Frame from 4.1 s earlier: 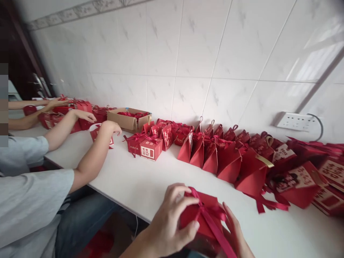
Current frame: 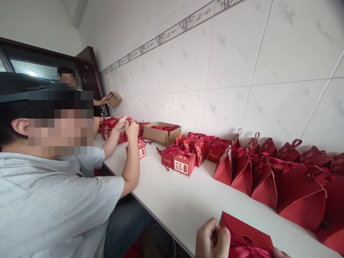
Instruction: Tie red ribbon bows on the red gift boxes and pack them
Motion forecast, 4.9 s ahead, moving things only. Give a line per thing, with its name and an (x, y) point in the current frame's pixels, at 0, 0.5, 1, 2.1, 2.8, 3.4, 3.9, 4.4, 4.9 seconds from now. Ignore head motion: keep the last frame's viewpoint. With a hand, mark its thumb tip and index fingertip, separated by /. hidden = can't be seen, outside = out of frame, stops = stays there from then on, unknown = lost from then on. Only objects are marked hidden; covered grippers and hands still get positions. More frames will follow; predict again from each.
red gift box with rounded flaps and ribbon bow: hidden (252, 247) outside outside outside outside outside outside outside

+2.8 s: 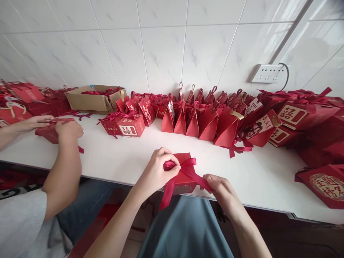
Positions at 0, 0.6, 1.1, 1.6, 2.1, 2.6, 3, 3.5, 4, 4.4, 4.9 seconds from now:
red gift box with rounded flaps and ribbon bow: (180, 173) (177, 174) (179, 174) (181, 175) (179, 173) (177, 172) (175, 176) (170, 170) (166, 169) (170, 173) (176, 177)
left hand: (178, 166)/(179, 168) (165, 160)/(157, 172) (167, 161)/(156, 175) (168, 172)/(161, 186) (170, 189)/(170, 210) (148, 158)/(148, 170) (163, 163)/(159, 172) (158, 162)/(157, 161) (154, 169)/(156, 166) (167, 189)/(175, 187) (175, 200)/(184, 197)
right hand: (208, 174)/(210, 190) (190, 156)/(196, 170) (204, 155)/(203, 164) (184, 187)/(190, 149) (181, 184)/(191, 152) (178, 182)/(189, 151) (179, 187)/(189, 153) (174, 183)/(190, 151) (167, 187)/(191, 148) (170, 194)/(206, 158) (177, 203)/(216, 163)

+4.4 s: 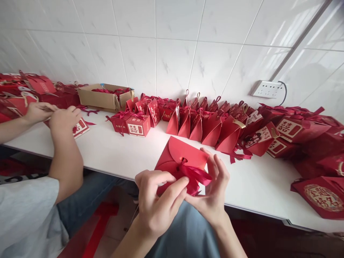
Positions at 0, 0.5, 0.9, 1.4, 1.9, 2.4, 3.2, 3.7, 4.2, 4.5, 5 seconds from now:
red gift box with rounded flaps and ribbon bow: (181, 167) (188, 170) (190, 172) (191, 173) (191, 174) (192, 174) (192, 174) (192, 172) (193, 174) stops
left hand: (179, 180)/(187, 178) (187, 189)/(195, 187) (189, 192)/(197, 191) (189, 192)/(198, 192) (188, 193)/(197, 193) (189, 196)/(197, 194) (187, 187)/(195, 187) (187, 184)/(193, 183) (186, 190)/(200, 189) (191, 190)/(203, 190) (193, 189)/(202, 189)
right hand: (179, 188)/(215, 156) (187, 194)/(224, 159) (188, 201)/(231, 163) (188, 199)/(235, 163) (188, 203)/(235, 163) (190, 202)/(236, 164) (185, 199)/(230, 165) (187, 198)/(230, 164) (190, 202)/(235, 165) (192, 200)/(238, 164) (193, 200)/(238, 165)

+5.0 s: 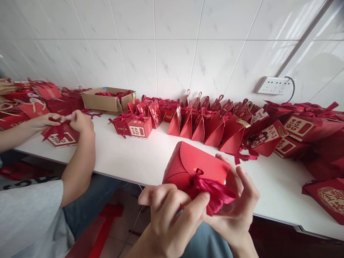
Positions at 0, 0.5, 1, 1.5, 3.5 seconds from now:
red gift box with rounded flaps and ribbon bow: (196, 177) (205, 170) (254, 177) (334, 210) hidden
left hand: (193, 194)/(202, 195) (161, 162)/(162, 167) (238, 201)/(233, 169) (253, 200)/(257, 169) outside
right hand: (194, 205)/(241, 169) (208, 191)/(242, 155) (273, 175)/(254, 172) (308, 227)/outside unknown

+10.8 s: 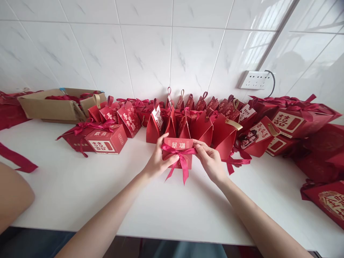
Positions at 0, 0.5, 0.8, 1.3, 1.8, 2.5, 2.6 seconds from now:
left hand: (176, 154)/(169, 135) (174, 148)/(162, 137) (174, 150)/(162, 140) (177, 152)/(162, 141) (176, 151)/(162, 140) (174, 149)/(162, 140) (173, 148)/(161, 139)
right hand: (197, 145)/(191, 152) (192, 158)/(191, 168) (169, 170)/(167, 183) (168, 173)/(169, 185) (166, 175)/(171, 189) (184, 162)/(193, 176) (180, 165)/(188, 177)

